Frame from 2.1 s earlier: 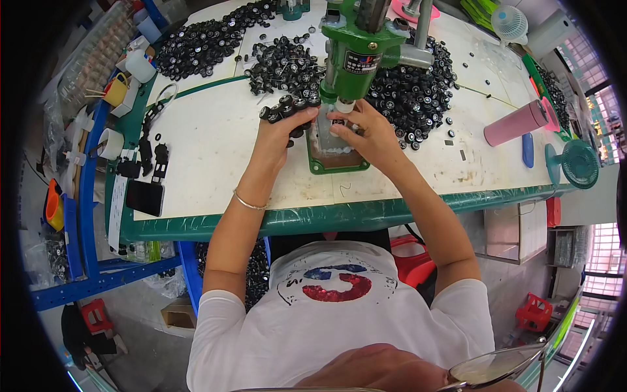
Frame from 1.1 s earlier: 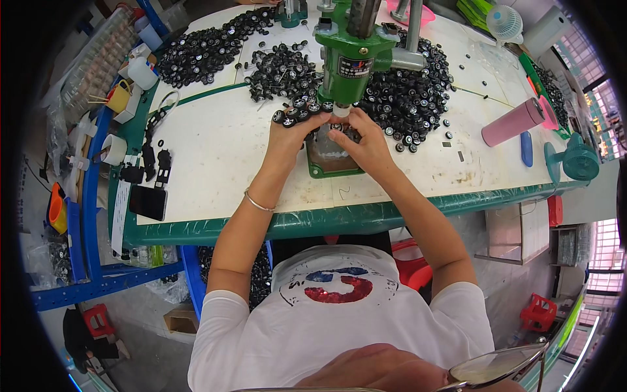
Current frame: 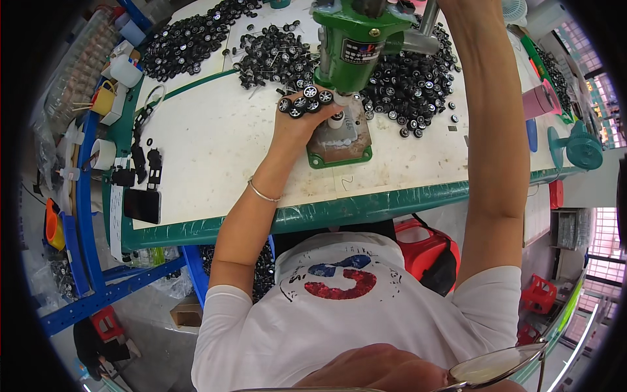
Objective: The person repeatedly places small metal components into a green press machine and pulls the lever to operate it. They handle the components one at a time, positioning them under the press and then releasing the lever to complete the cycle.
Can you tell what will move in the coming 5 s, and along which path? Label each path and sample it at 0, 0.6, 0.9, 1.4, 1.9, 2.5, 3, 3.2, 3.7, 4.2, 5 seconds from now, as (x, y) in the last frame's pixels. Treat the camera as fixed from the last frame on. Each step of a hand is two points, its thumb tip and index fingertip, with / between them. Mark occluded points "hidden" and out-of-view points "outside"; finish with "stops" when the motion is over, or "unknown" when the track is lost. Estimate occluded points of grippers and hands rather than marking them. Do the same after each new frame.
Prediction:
metal press lever: (430, 14) (465, 35) (469, 28) outside (428, 2) (428, 2) (428, 2) (428, 2) (428, 2) outside (441, 20)
bunch of black toy wheel axles: (305, 102) (303, 107) (306, 99) (215, 170) hidden hidden hidden hidden hidden hidden hidden
bunch of black toy wheel axles: hidden hidden hidden hidden hidden (296, 97) (278, 97) (279, 99) (319, 96) (331, 101) (335, 104)
small black toy wheel: hidden hidden hidden hidden hidden (373, 117) (335, 111) (335, 114) stops
left hand: (341, 108)/(336, 99) (338, 113)/(335, 102) (338, 112)/(335, 99) (226, 161)/(228, 158) (228, 262)/(223, 250) (297, 106)/(297, 93) (280, 104)/(273, 101) (277, 103)/(270, 101) (317, 107)/(316, 94) (337, 108)/(337, 101) (340, 109)/(340, 105)

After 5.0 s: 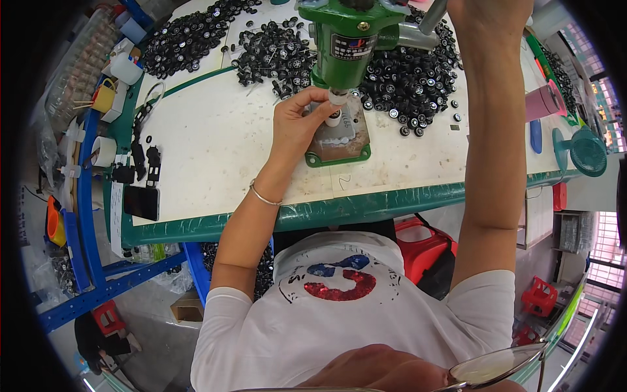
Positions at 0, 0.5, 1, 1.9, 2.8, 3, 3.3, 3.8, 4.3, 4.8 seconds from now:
metal press lever: (436, 12) (456, 27) outside outside outside outside outside (426, 4) (445, 13) (462, 24)
bunch of black toy wheel axles: (332, 102) (332, 108) (322, 99) (272, 98) (293, 105) (298, 106) (307, 104) (306, 105) (305, 106) (312, 105)
small black toy wheel: hidden hidden hidden (368, 104) (332, 112) (333, 112) (335, 114) (335, 114) (335, 114) hidden
left hand: (336, 107)/(337, 103) (338, 111)/(335, 100) (328, 97)/(327, 86) (285, 98)/(284, 95) (322, 105)/(319, 96) (327, 107)/(325, 97) (337, 105)/(335, 97) (338, 106)/(336, 99) (336, 108)/(334, 102) (343, 112)/(343, 97)

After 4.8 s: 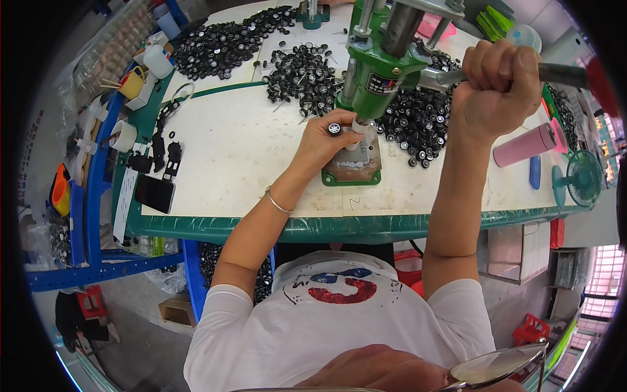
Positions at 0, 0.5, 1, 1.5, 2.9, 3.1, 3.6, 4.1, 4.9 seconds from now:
metal press lever: (465, 74) (447, 42) (443, 50) (443, 50) (443, 50) (430, 42) (445, 57) (455, 72) (444, 45)
bunch of black toy wheel axles: (334, 128) (296, 108) (282, 106) (299, 113) (339, 122) (330, 126) (337, 125) (336, 126) (313, 115)
small black toy wheel: hidden hidden (414, 162) (383, 148) (351, 140) (351, 140) (351, 140) (351, 140) hidden
left hand: (361, 138)/(362, 124) (305, 103)/(308, 100) (296, 112)/(291, 109) (309, 122)/(312, 115) (360, 132)/(357, 122) (352, 135)/(349, 124) (358, 135)/(356, 124) (356, 135)/(355, 125) (329, 110)/(330, 108)
right hand: (528, 48)/(507, 75) outside (413, 167)/(416, 158) (384, 155)/(385, 149) (440, 82)/(431, 74) outside outside (535, 1)/(526, 32) outside

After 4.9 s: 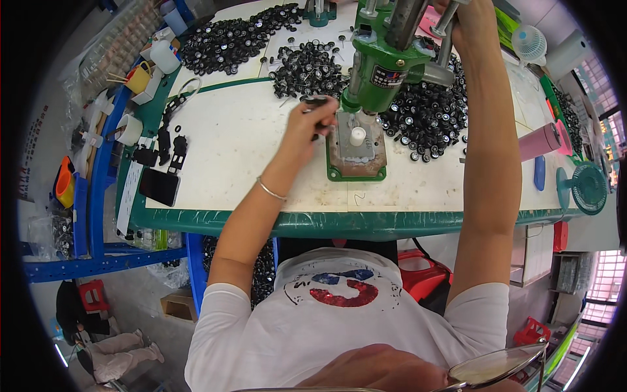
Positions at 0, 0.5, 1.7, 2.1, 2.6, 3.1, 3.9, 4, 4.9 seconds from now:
metal press lever: (447, 41) (446, 50) (446, 50) (446, 50) (449, 48) (473, 70) (448, 41) (447, 41) (443, 45)
bunch of black toy wheel axles: (318, 112) (288, 104) (327, 121) (339, 117) (340, 117) (338, 121) (328, 114) (302, 108) (303, 109)
small black toy wheel: hidden (415, 155) (358, 135) (358, 135) (358, 135) (358, 135) hidden hidden hidden
left hand: (334, 106)/(335, 105) (302, 109)/(297, 104) (347, 131)/(344, 127) (363, 128)/(360, 117) (364, 130)/(362, 118) (361, 131)/(358, 122) (343, 107)/(345, 104) (319, 98)/(320, 99) (324, 109)/(321, 105)
right hand: outside (416, 157)/(420, 148) (384, 110)/(379, 109) (470, 23)/(456, 29) outside (571, 70)/(540, 80) outside outside (421, 156)/(421, 151)

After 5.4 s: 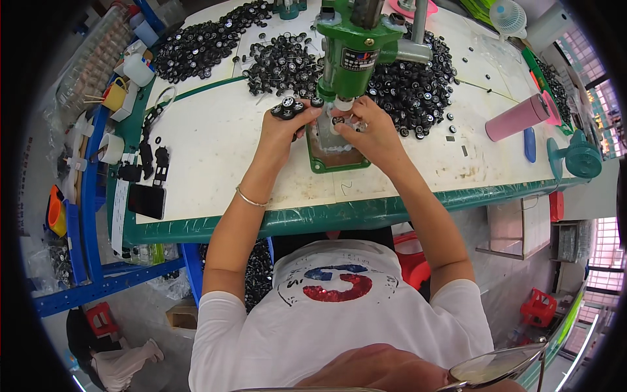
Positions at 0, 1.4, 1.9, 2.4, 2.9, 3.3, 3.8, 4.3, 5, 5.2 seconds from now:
metal press lever: (419, 20) (419, 25) (421, 27) (435, 37) (422, 16) (420, 22) stops
bunch of black toy wheel axles: (289, 108) (313, 110) (314, 113) (315, 116) (263, 102) (270, 87) (270, 90) (285, 107) (310, 109) (313, 109)
small black toy wheel: hidden hidden hidden hidden hidden hidden (385, 122) (337, 123) stops
left hand: (317, 113)/(313, 110) (345, 117)/(338, 111) (343, 119)/(335, 111) (343, 121)/(338, 113) (283, 94)/(276, 96) (285, 95)/(267, 98) (282, 98)/(273, 101) (314, 110)/(310, 108) (341, 117)/(338, 104) (345, 117)/(340, 107)
right hand: (340, 130)/(337, 114) outside unknown

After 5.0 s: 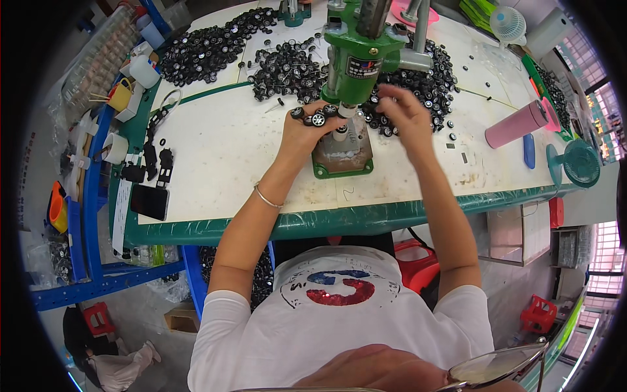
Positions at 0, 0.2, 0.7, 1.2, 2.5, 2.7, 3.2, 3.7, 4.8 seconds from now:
metal press lever: (422, 24) (422, 24) (419, 34) (438, 52) (417, 33) stops
bunch of black toy wheel axles: (313, 116) (317, 116) (314, 119) (312, 121) (269, 104) (266, 105) (290, 112) (299, 116) (315, 117)
small black toy wheel: hidden hidden hidden hidden (372, 133) (372, 135) (380, 138) (341, 127) (340, 132)
left hand: (344, 123)/(341, 111) (348, 123)/(343, 114) (346, 125)/(340, 117) (342, 129)/(337, 121) (270, 109)/(264, 105) (273, 114)/(266, 114) (314, 115)/(310, 111) (323, 121)/(320, 115) (345, 125)/(340, 112)
right hand: (384, 102)/(382, 89) (441, 35)/(419, 26) outside (518, 32)/(496, 56) (386, 133)/(381, 127) (383, 133)/(378, 128) (379, 142)/(376, 132) (340, 138)/(339, 123) outside

